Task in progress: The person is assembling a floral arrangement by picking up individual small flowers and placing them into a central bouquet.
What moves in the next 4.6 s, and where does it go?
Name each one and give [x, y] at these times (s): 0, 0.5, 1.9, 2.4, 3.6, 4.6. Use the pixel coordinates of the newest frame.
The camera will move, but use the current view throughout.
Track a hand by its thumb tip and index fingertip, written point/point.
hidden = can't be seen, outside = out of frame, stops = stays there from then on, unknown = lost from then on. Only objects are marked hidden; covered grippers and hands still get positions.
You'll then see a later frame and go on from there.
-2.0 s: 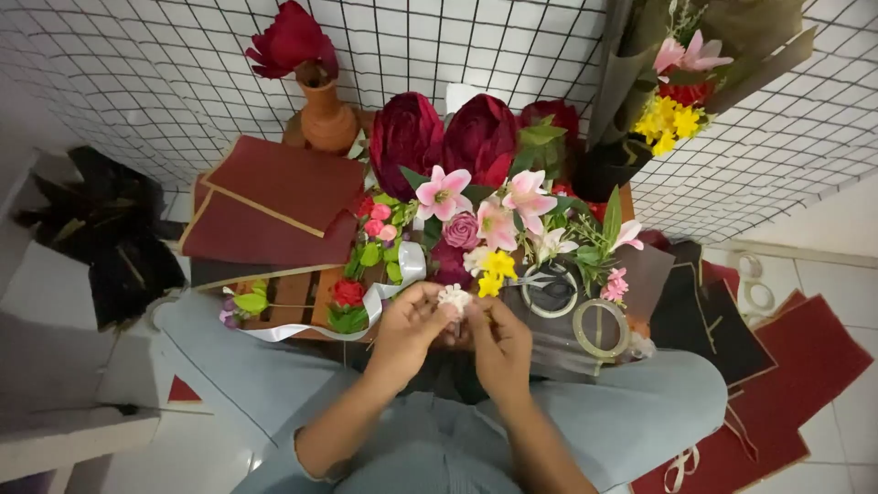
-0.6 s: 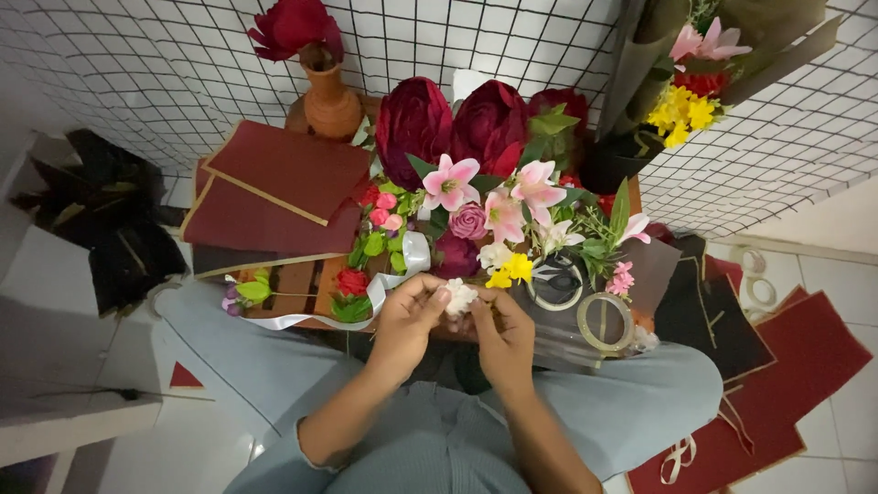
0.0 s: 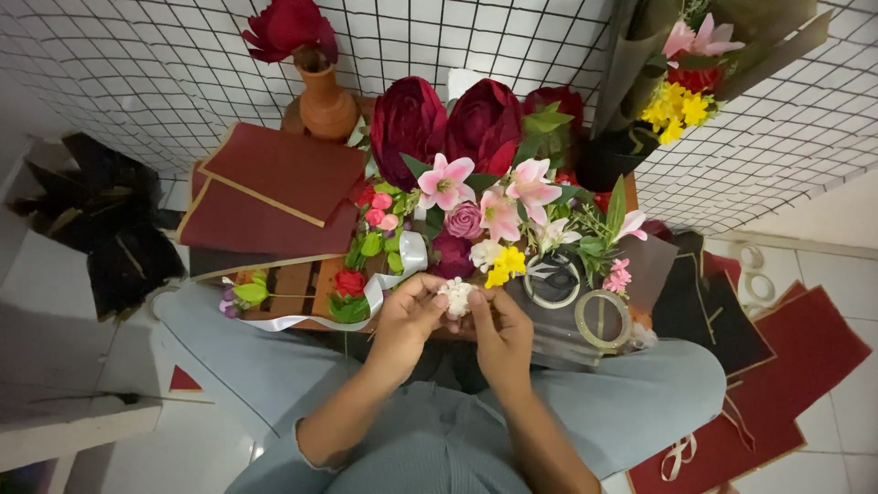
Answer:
white and yellow flower sprig: [457, 295] [456, 293] [458, 282] [453, 284] [449, 283] [446, 278]
right hand: [475, 294]/[462, 304] [474, 295]/[461, 305] [458, 293]/[461, 288] [470, 290]/[461, 289] [458, 297]/[457, 284] [459, 291]/[459, 278]

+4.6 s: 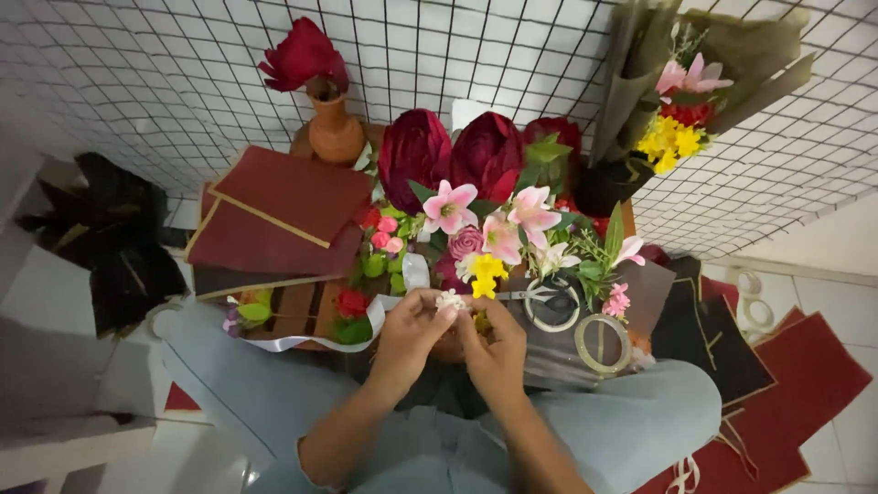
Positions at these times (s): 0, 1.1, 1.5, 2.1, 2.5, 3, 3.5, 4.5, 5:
left hand: [454, 313]/[450, 302] [457, 317]/[451, 302] [444, 306]/[445, 298] [442, 312]/[443, 296] [437, 306]/[443, 297] [453, 315]/[447, 299] [444, 314]/[448, 300] [436, 307]/[442, 301] [435, 312]/[443, 299]
right hand: [462, 315]/[462, 301] [454, 321]/[467, 307] [465, 309]/[459, 309] [463, 313]/[460, 304] [473, 313]/[459, 308] [446, 324]/[458, 303] [462, 313]/[463, 316] stops

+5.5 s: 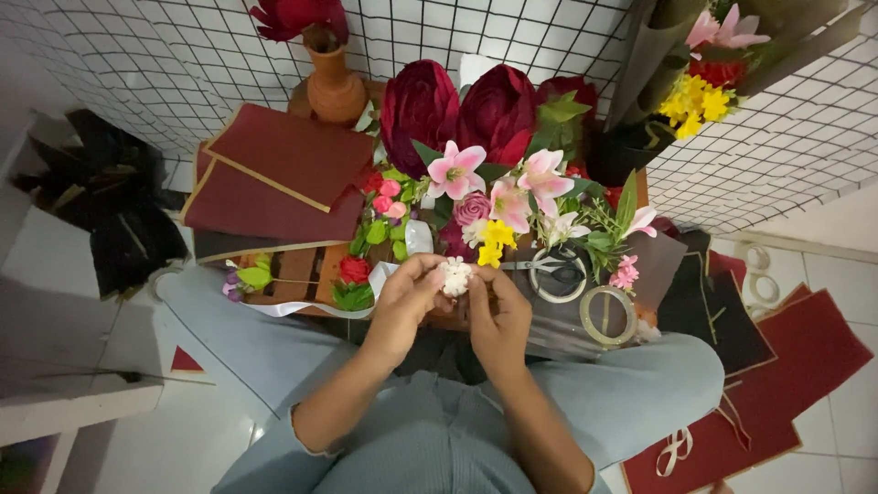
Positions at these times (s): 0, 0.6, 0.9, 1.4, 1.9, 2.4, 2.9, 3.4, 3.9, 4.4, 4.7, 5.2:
left hand: [439, 275]/[449, 264] [452, 289]/[455, 275] [449, 291]/[455, 279] [449, 289]/[454, 272] [450, 290]/[457, 274] [445, 288]/[456, 273] [459, 295]/[456, 278] [447, 289]/[452, 272] [446, 288]/[453, 274] [443, 288]/[451, 272] [438, 286]/[445, 273] [440, 278]/[447, 274]
right hand: [474, 280]/[460, 277] [470, 283]/[464, 292] [490, 278]/[464, 296] [479, 284]/[466, 285] [473, 290]/[474, 284] [477, 280]/[465, 292] [472, 285]/[466, 283] [453, 295]/[464, 282] [479, 283]/[464, 287] [469, 287]/[463, 287] stops

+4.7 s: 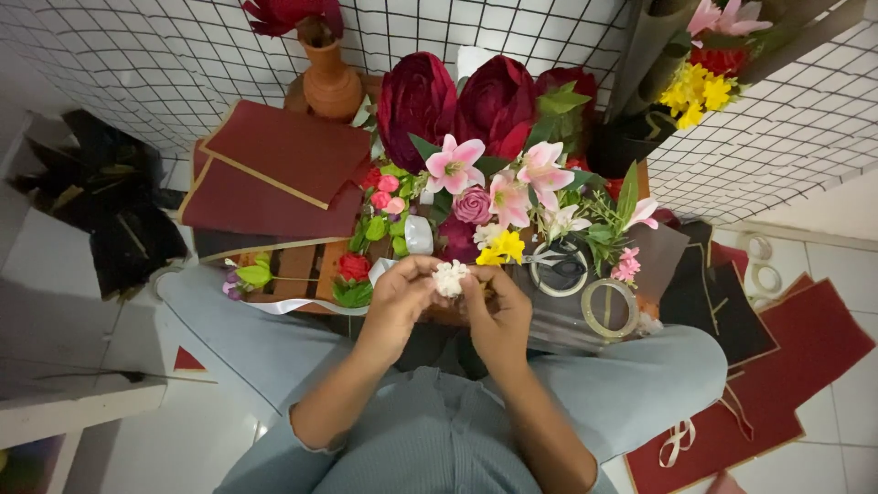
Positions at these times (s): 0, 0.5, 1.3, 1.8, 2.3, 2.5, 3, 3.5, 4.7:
left hand: [435, 280]/[442, 266] [436, 272]/[443, 267] [432, 263]/[440, 260] [432, 266]/[440, 263] [435, 267]/[442, 264] [432, 267]/[440, 263] [432, 263]/[440, 260] [453, 278]/[447, 261] [440, 275]/[444, 268]
right hand: [466, 279]/[459, 279] [467, 280]/[455, 281] [457, 285]/[459, 269] [459, 282]/[458, 268] [449, 291]/[457, 266] [451, 294]/[460, 275] [455, 290]/[456, 267] [452, 288]/[459, 269] [453, 283]/[459, 269]

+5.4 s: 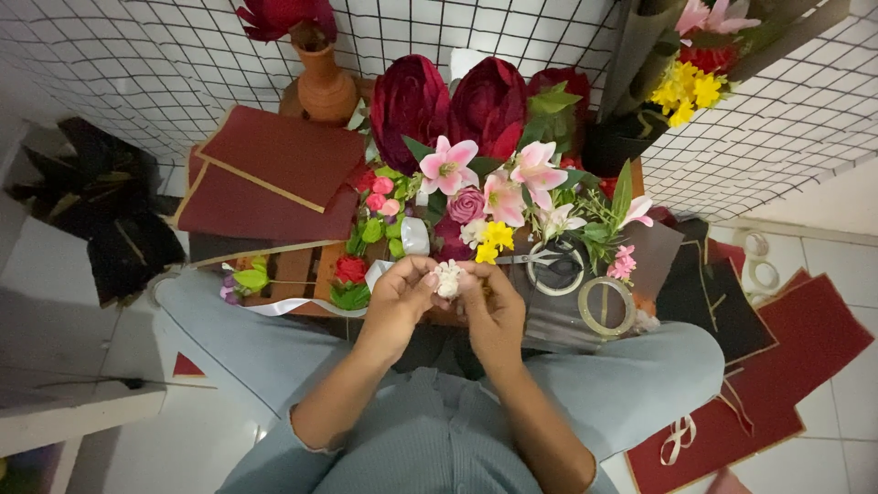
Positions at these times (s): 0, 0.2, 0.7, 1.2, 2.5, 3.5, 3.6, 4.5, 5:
left hand: [433, 275]/[439, 270] [432, 276]/[438, 270] [427, 271]/[432, 263] [432, 278]/[436, 271] [449, 290]/[445, 270] [439, 290]/[440, 268] [432, 282]/[439, 267] stops
right hand: [465, 279]/[457, 272] [453, 285]/[454, 272] [472, 279]/[457, 267] [454, 285]/[458, 265] [476, 275]/[458, 281] [448, 291]/[450, 275] [438, 298]/[449, 275] [468, 280]/[451, 276] [465, 283]/[455, 277]

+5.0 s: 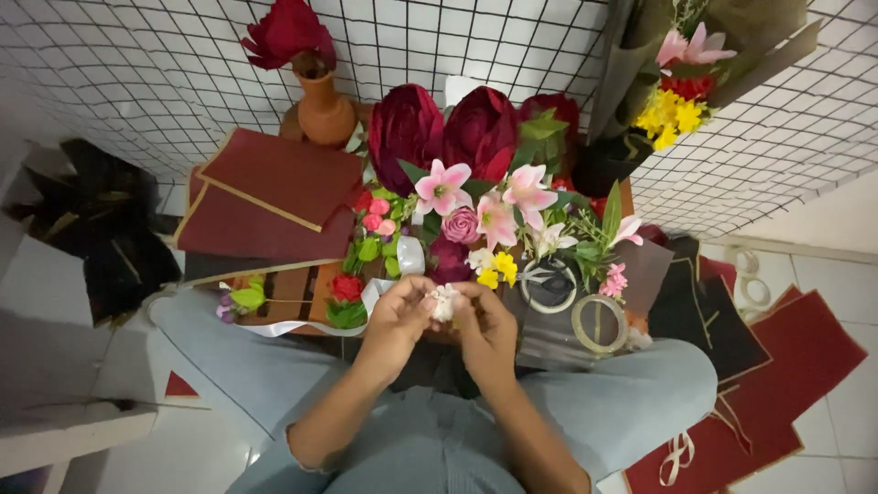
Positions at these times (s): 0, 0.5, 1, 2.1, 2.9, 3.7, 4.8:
right hand: [459, 300]/[449, 294] [459, 296]/[444, 299] [456, 296]/[447, 298] [457, 297]/[444, 301] [472, 295]/[449, 309] [479, 294]/[453, 307] [465, 295]/[448, 305]

